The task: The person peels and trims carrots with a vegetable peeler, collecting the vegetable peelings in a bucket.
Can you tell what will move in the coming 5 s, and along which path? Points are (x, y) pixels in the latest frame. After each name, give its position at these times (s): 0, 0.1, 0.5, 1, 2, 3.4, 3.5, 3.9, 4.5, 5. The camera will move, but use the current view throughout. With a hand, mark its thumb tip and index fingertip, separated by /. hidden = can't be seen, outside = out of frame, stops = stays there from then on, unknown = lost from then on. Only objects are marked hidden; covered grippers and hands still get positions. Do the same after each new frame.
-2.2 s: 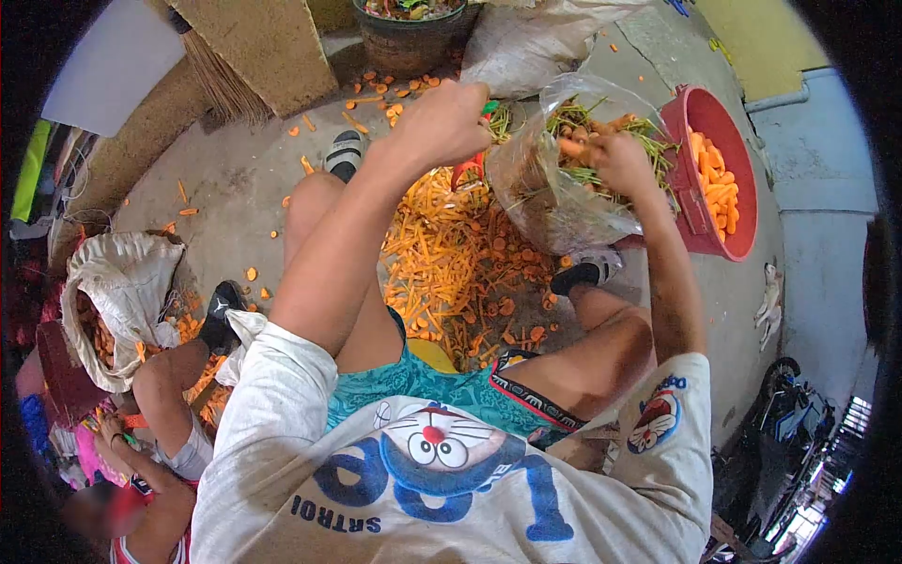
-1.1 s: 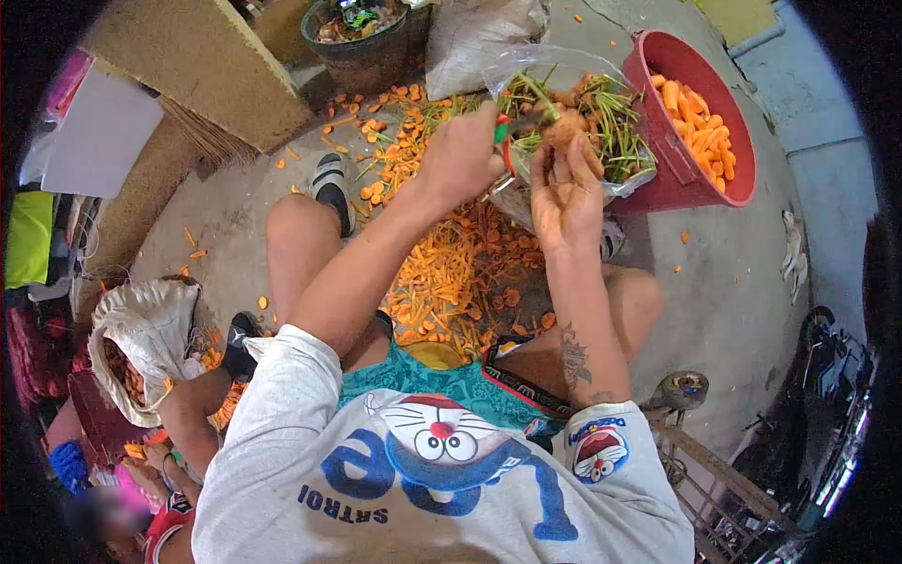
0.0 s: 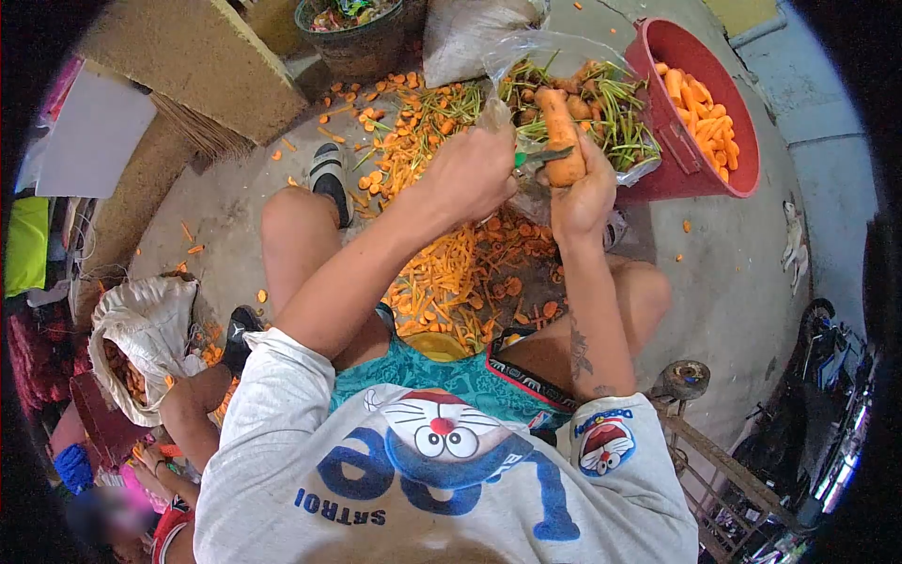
green-handled knife: (524, 158) (525, 160) (516, 155) (416, 72) (472, 118) (413, 80) (462, 122) (456, 105) (412, 83) (467, 129)
orange-red vegetable peeler: (495, 209) (494, 214) (494, 214) (485, 98) (534, 157) (483, 100) (531, 154) (520, 140) (486, 100) (538, 154)
large tapered carrot: (560, 138) (564, 133) (554, 138) (563, 145) (557, 152) (558, 156) (554, 155) (558, 162) (563, 158) (561, 153)
left hand: (503, 170)/(501, 142) (504, 173)/(502, 144) (494, 170)/(497, 147) (482, 86)/(471, 88) (507, 109)/(486, 98) (488, 92)/(469, 85) (510, 119)/(489, 108) (512, 113)/(496, 108) (480, 88)/(463, 86) (515, 118)/(502, 107)
right hand: (590, 138)/(564, 116) (590, 134)/(563, 112) (578, 137)/(552, 116) (591, 137)/(566, 123) (582, 144)/(550, 125) (580, 148)/(541, 141) (583, 143)/(548, 137) (583, 145)/(552, 132) (585, 154)/(545, 138) (589, 145)/(556, 125)

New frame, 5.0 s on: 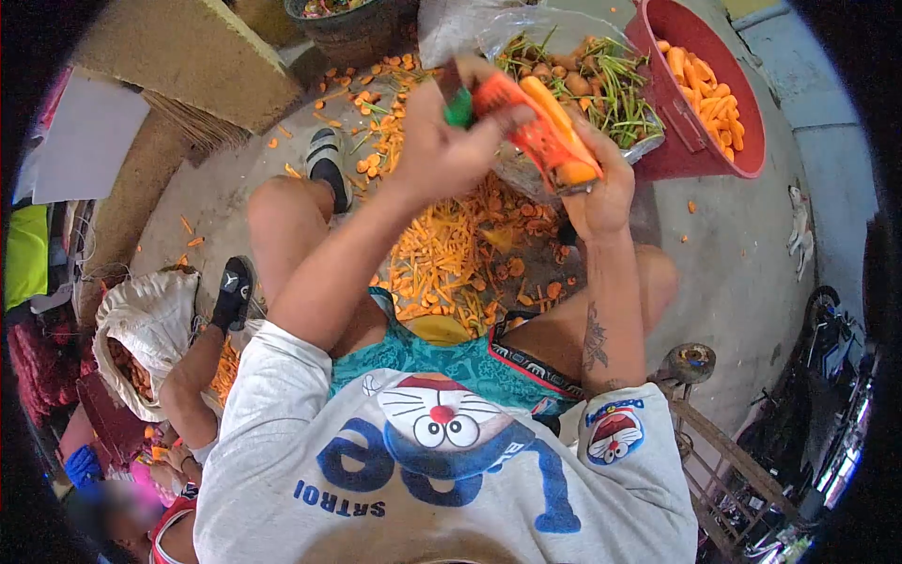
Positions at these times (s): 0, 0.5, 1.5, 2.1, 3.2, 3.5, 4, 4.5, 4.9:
green-handled knife: (457, 103) (393, 46) (426, 59) (371, 34) (518, 121) (514, 124) (486, 90) (445, 82) (418, 67)
orange-red vegetable peeler: (533, 127) (472, 63) (488, 86) (430, 40) (505, 177) (483, 193) (468, 158) (433, 148) (418, 121)
large tapered carrot: (558, 127) (561, 138) (549, 134) (534, 129) (562, 127) (561, 129) (546, 101) (579, 125) (729, 152)
left hand: (507, 90)/(493, 78) (459, 50)/(440, 46) (463, 49)/(444, 51) (428, 28)/(411, 27) (502, 134)/(496, 117) (487, 139)/(489, 117) (478, 111)/(462, 95) (431, 103)/(422, 81) (412, 87)/(406, 61)
right hand: (588, 118)/(553, 98) (588, 125)/(549, 108) (587, 109)/(538, 110) (569, 112)/(528, 123) (550, 118)/(545, 128) (543, 125)/(539, 139) (544, 120)/(530, 151) (543, 130)/(557, 143) (697, 75)/(670, 64)

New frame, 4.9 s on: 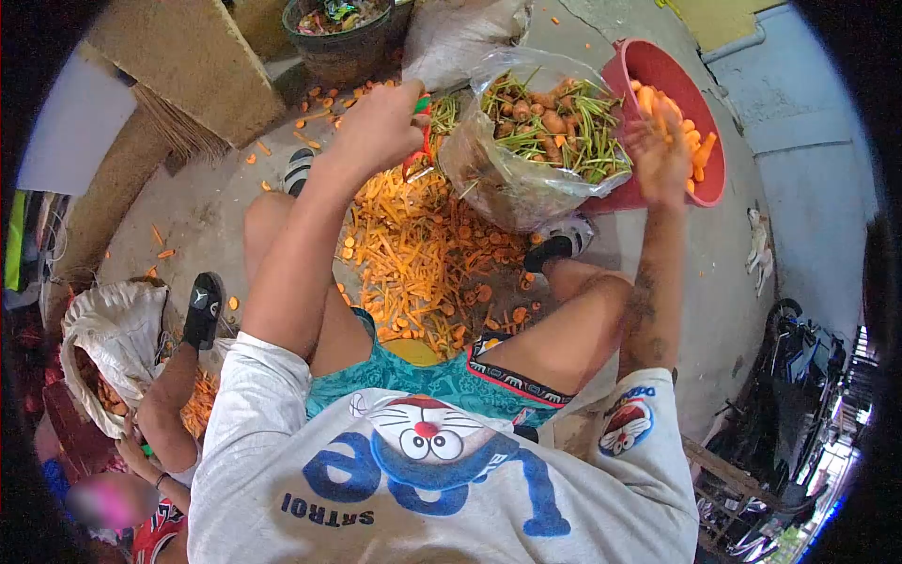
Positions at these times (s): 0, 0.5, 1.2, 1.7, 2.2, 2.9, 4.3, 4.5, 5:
green-handled knife: (424, 102) (423, 99) (407, 86) (429, 87) (458, 88) (428, 73) (419, 72) (479, 130) (417, 74)
orange-red vegetable peeler: (419, 152) (418, 147) (403, 140) (464, 119) (501, 130) (480, 101) (474, 98) (531, 171) (472, 99)
short thick carrot: hidden hidden (523, 109) (549, 146) (540, 186) stops
left hand: (417, 120)/(414, 95) (418, 117)/(409, 100) (402, 107)/(398, 88) (462, 103)/(449, 92) (498, 110)/(488, 105) (483, 84)/(467, 79) (487, 97)/(471, 87) (513, 132)/(500, 118) (477, 92)/(468, 86)
right hand: (666, 121)/(644, 111) (511, 224)/(509, 205) (513, 106)/(533, 106) (565, 129)/(545, 119) (557, 158)/(541, 151) (561, 162)/(546, 155) (565, 171)/(545, 159) (565, 166)/(550, 160) (564, 179)/(544, 164)

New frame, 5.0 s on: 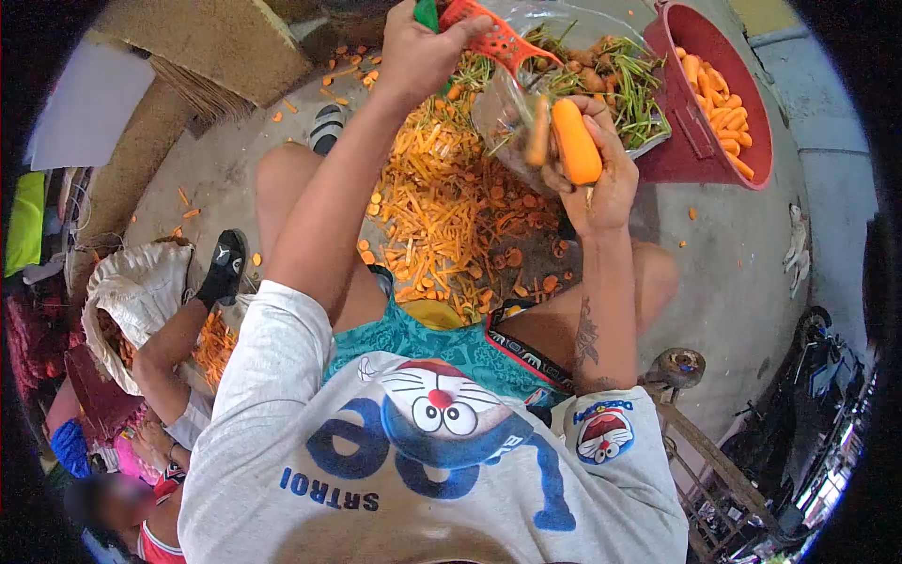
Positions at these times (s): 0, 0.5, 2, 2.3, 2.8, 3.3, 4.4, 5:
green-handled knife: (426, 13) (485, 65) (514, 105) (508, 77) (530, 91) (470, 56) (449, 41) (487, 67)
orange-red vegetable peeler: (490, 38) (545, 106) (473, 168) (500, 134) (495, 162) (468, 108) (453, 74) (486, 110)
short thick carrot: (575, 141) (588, 136) (571, 147) (605, 101) (573, 111) (770, 130) hidden hidden
slender carrot: hidden hidden hidden hidden hidden hidden (584, 90) (567, 102)
left hand: (495, 30)/(485, 25) (532, 62)/(520, 46) (507, 124)/(500, 109) (502, 94)/(498, 78) (505, 108)/(498, 93) (466, 78)/(456, 59) (446, 55)/(438, 37) (472, 83)/(476, 60)
right hand: (597, 128)/(575, 111) (604, 114)/(581, 98) (563, 135)/(574, 125) (614, 114)/(619, 92) (583, 122)/(585, 101) (741, 100)/(714, 73) (591, 97)/(589, 83) (574, 101)/(560, 101)

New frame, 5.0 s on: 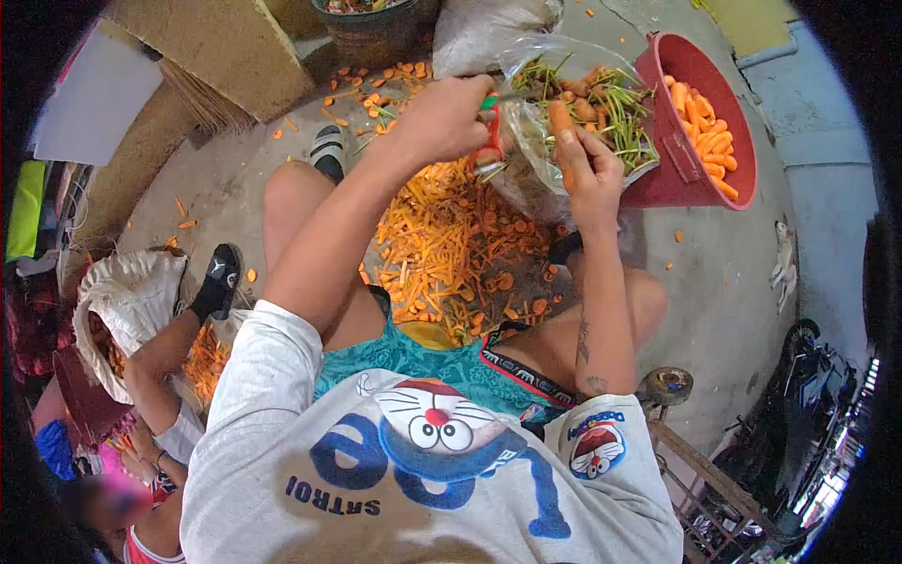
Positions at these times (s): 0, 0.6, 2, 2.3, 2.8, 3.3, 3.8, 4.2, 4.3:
green-handled knife: (492, 100) (475, 73) (476, 78) (443, 54) (502, 107) (436, 53) (444, 55) (438, 53) (505, 122)
orange-red vegetable peeler: (489, 141) (511, 121) (527, 116) (507, 79) (558, 154) (502, 73) (508, 79) (509, 78) (563, 160)
slender carrot: (564, 135) (574, 158) (576, 159) (577, 159) (576, 159) (576, 170) (581, 161) stops
left hand: (478, 114)/(482, 92) (512, 108)/(505, 99) (513, 96)/(499, 88) (506, 77)/(493, 73) (541, 120)/(528, 106) (499, 68)/(487, 64) (514, 73)/(502, 68) (501, 73)/(488, 63) (539, 120)/(528, 101)
right hand: (570, 134)/(558, 134) (587, 144)/(567, 130) (597, 152)/(568, 131) (601, 160)/(565, 137) (597, 151)/(567, 131) stops

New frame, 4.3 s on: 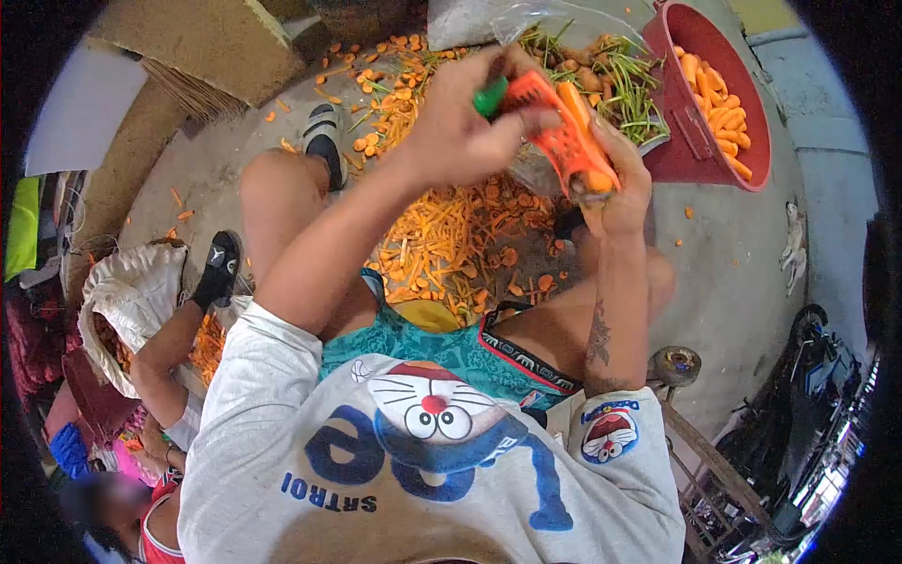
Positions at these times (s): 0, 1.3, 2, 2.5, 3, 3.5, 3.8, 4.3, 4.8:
green-handled knife: (492, 92) (397, 17) (532, 111) (485, 85) (467, 72) (448, 60) (447, 57) (442, 59) (493, 67)
orange-red vegetable peeler: (560, 133) (483, 28) (527, 145) (479, 145) (459, 120) (442, 115) (438, 112) (433, 113) (484, 114)
slender carrot: (586, 135) (573, 140) (567, 134) (637, 128) hidden hidden hidden hidden hidden
tapered carrot with stem: hidden hidden hidden hidden hidden hidden hidden (572, 119) (543, 113)
left hand: (531, 88)/(517, 67) (466, 15)/(456, 13) (522, 126)/(514, 97) (484, 114)/(472, 93) (458, 100)/(452, 71) (445, 83)/(437, 57) (443, 81)/(436, 55) (434, 80)/(426, 58) (477, 83)/(468, 62)
right hand: (603, 122)/(574, 99) (601, 131)/(554, 107) (566, 117)/(558, 123) (678, 110)/(642, 97) (564, 146)/(556, 135) (628, 103)/(634, 82) (575, 97)/(580, 76) (573, 132)/(569, 119) (546, 82)/(540, 77)

